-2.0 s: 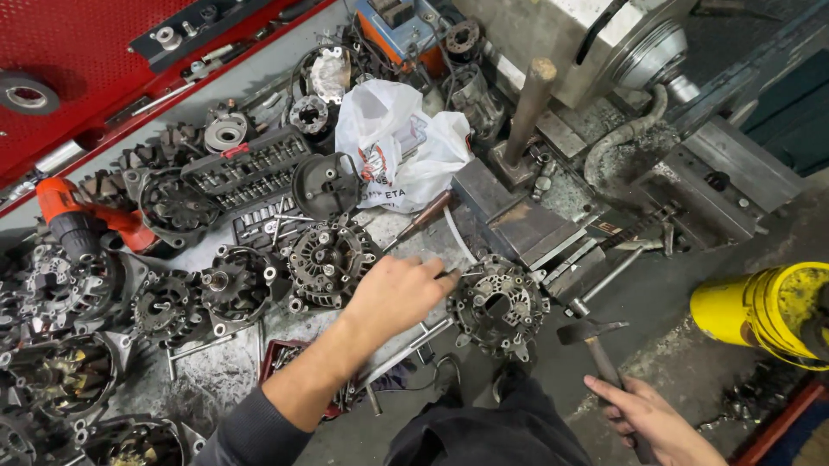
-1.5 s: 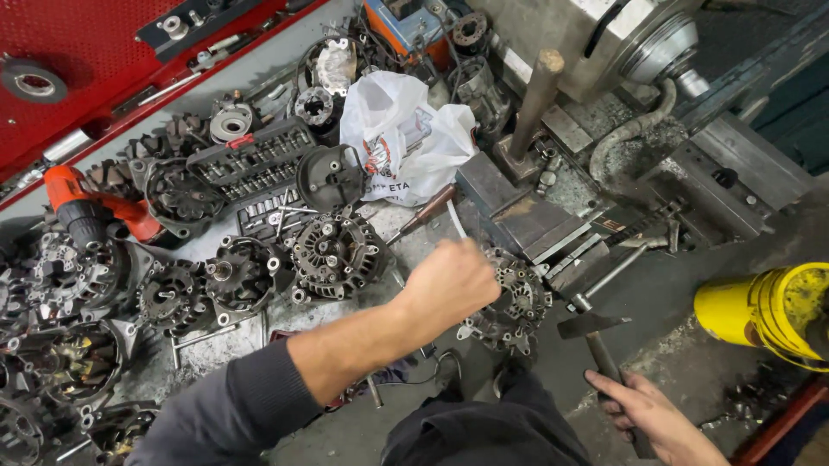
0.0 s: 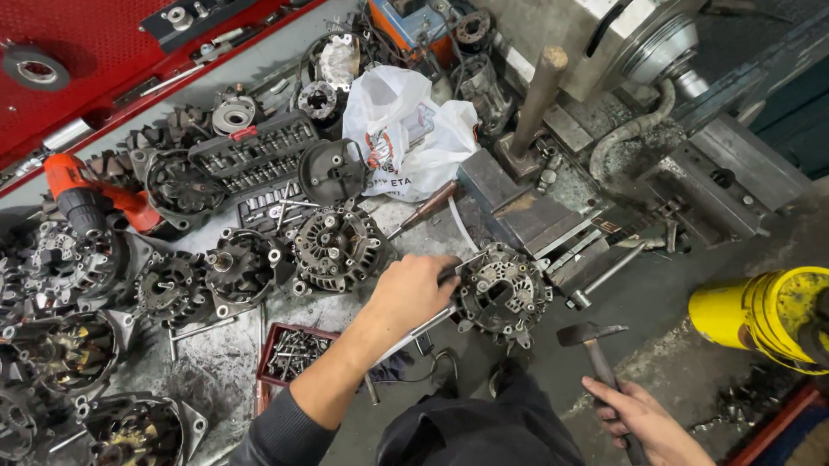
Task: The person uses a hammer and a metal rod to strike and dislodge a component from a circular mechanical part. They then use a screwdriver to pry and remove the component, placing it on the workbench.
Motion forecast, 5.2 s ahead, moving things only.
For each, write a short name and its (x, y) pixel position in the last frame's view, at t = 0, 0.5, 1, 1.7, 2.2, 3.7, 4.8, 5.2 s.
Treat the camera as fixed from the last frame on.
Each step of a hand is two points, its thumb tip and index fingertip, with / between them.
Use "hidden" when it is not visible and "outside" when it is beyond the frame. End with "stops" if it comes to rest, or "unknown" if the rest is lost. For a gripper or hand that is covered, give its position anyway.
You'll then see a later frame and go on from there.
wooden-handled hammer: (602, 368) (604, 372) (605, 373) (607, 378) (604, 383) (595, 394) stops
black-handled screwdriver: (453, 269) (417, 268) (436, 267) (418, 273) (416, 229) (452, 254) (454, 263) (460, 263)
left hand: (448, 284)/(451, 268) (436, 272)/(425, 286) (457, 261)/(466, 275) (435, 287)/(419, 261) (388, 232)/(391, 180) (459, 233)/(461, 254) (461, 253)/(463, 271) (467, 252)/(467, 271)
right hand: (593, 382)/(598, 395) (594, 388)/(600, 403) (595, 397)/(595, 403) (594, 397)/(596, 407) (593, 402)/(591, 412) (584, 416)/(585, 424) stops

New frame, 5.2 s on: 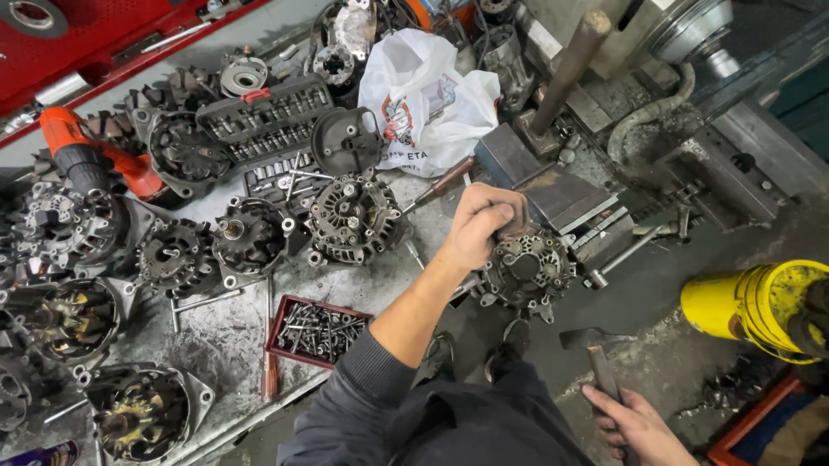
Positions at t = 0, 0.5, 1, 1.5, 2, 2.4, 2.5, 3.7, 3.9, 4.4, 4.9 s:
wooden-handled hammer: (602, 371) (620, 361) (611, 230) (637, 193) (592, 205) (537, 100) (493, 121) (460, 169) stops
black-handled screwdriver: (497, 228) (514, 209) (528, 211) (530, 210) (535, 205) (534, 197) (529, 197) (539, 203) (540, 203) (544, 205) (548, 207)
round silver alternator housing: (525, 269) (525, 269) (525, 269) (525, 269) (525, 269) (525, 269) (525, 269) (546, 253) stops
left hand: (507, 216)/(503, 237) (543, 216)/(523, 234) (558, 227)/(555, 191) (556, 221)/(552, 179) (560, 217)/(553, 182) (561, 209)/(561, 190) (561, 207)/(546, 200) (484, 228)/(499, 232) (488, 206)/(512, 230) (474, 207)/(506, 230) (482, 223)/(512, 246)
right hand: (593, 390)/(590, 398) (609, 385)/(615, 394) (611, 267)/(642, 313) (617, 241)/(655, 283) (599, 234)/(617, 263) (554, 130)/(584, 130) (516, 140)/(532, 131) (545, 211)/(564, 200) (544, 215)/(561, 209) (548, 210)/(560, 204) (558, 221)/(567, 218)

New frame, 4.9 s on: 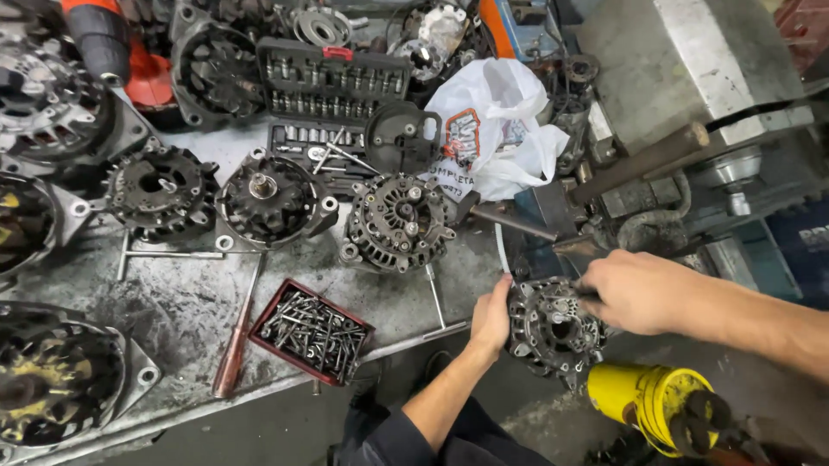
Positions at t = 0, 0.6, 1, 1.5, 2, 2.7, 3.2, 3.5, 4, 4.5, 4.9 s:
black-handled screwdriver: (586, 293) (573, 281) (577, 282) (583, 284) hidden hidden (569, 300) (566, 310) (570, 312) (595, 309) (588, 311)
round silver alternator housing: (556, 329) (549, 325) (548, 323) (551, 324) (552, 323) (536, 327) (537, 329) (545, 333) (549, 334) (546, 333) (551, 338)
left hand: (502, 280)/(518, 310) (498, 280)/(512, 311) (500, 278)/(513, 309) (502, 278)/(517, 308) (506, 274)/(518, 298) (491, 267)/(513, 282) (489, 267)/(500, 283) (498, 263)/(501, 282) (507, 267)/(505, 285) (503, 276)/(517, 290) (507, 276)/(515, 289)
right hand: (594, 310)/(599, 309) (577, 299)/(585, 312) (600, 300)/(604, 299) (588, 301)/(590, 298) (597, 290)/(603, 286) (531, 293)/(550, 290) (563, 315)/(567, 317) (584, 326)/(576, 315) (568, 324)/(571, 319) (594, 317)/(588, 311) (588, 322)/(577, 311)

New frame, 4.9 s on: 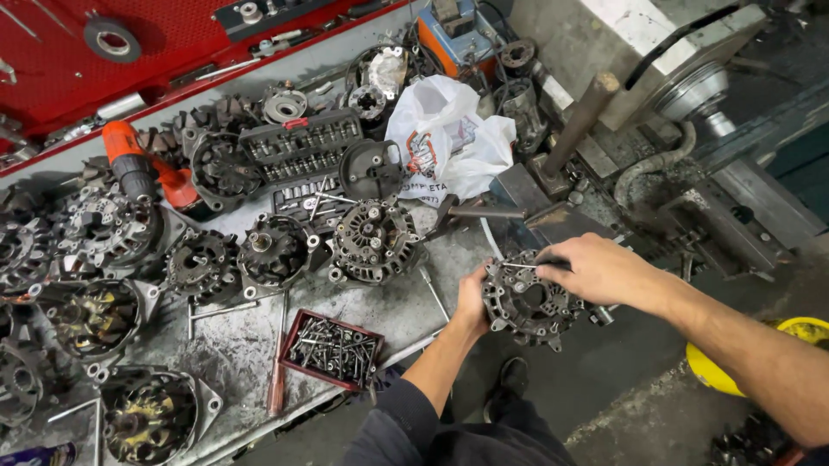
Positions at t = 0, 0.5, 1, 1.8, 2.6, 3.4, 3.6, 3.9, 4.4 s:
black-handled screwdriver: (547, 264) (551, 267) (545, 260) (547, 259) (542, 257) (555, 246) (612, 248) (656, 284) (666, 318)
right hand: (543, 274)/(542, 267) (546, 274)/(538, 270) (542, 266)/(534, 265) (544, 269)/(536, 268) (548, 261)/(538, 264) (565, 251)/(546, 251) (611, 259)/(585, 250) (651, 298)/(626, 285) (661, 329)/(637, 311)

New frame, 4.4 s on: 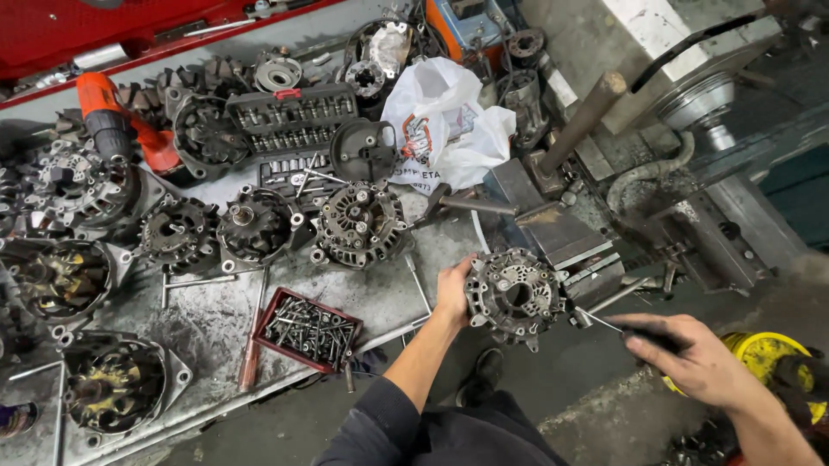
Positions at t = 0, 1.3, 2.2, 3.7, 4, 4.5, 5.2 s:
black-handled screwdriver: (641, 335) (478, 220) (420, 284) stops
round silver alternator housing: (514, 296) (513, 299) (512, 301) (496, 297) stops
dark metal stator ring: hidden hidden hidden (507, 384) (518, 414) (545, 463) outside
left hand: (470, 259)/(481, 269) (490, 256)/(491, 257) (465, 273)/(482, 278) (482, 336)/(503, 354) (480, 362)/(495, 366) (515, 452)/(515, 420) outside
right hand: (634, 347)/(613, 326) (482, 229)/(482, 212) (575, 339)/(568, 339) (549, 368)/(525, 376) (564, 387)/(545, 411) (585, 419)/(574, 446) outside

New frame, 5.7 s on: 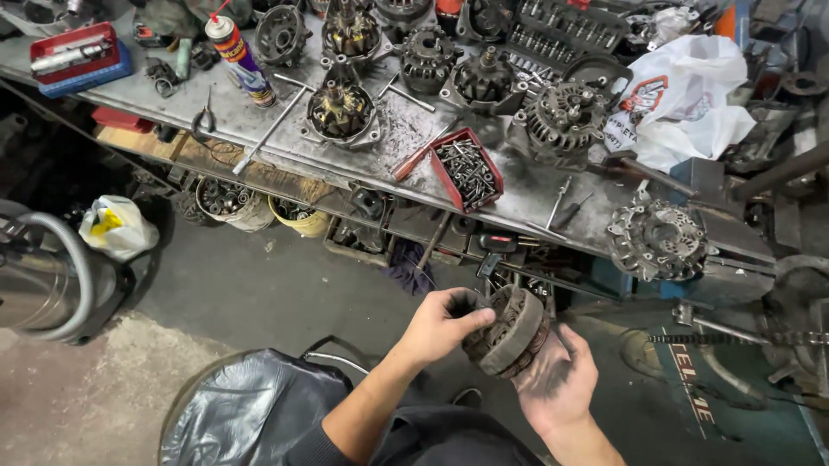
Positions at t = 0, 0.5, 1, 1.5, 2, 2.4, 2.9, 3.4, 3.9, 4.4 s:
dark metal stator ring: (506, 331) (512, 343) (521, 305) (488, 256) (454, 216) (444, 196) (357, 160) (209, 111) (224, 112) (212, 91)
left hand: (487, 316)/(487, 315) (427, 201)/(419, 182) (484, 273)/(510, 279) (446, 226)/(468, 230) (424, 174)/(424, 163) (406, 155)/(403, 144) (319, 165)/(328, 165) (191, 124)/(193, 128) (208, 120)/(213, 130) (202, 99)/(195, 115)
right hand: (566, 328)/(521, 302) (568, 334)/(529, 316) (593, 310)/(552, 296) (526, 253)/(507, 243) (499, 199)/(487, 215) (481, 173)/(472, 190) (392, 141)/(382, 148) (343, 141)/(341, 139) (420, 185)/(412, 183) (405, 182)/(397, 181)

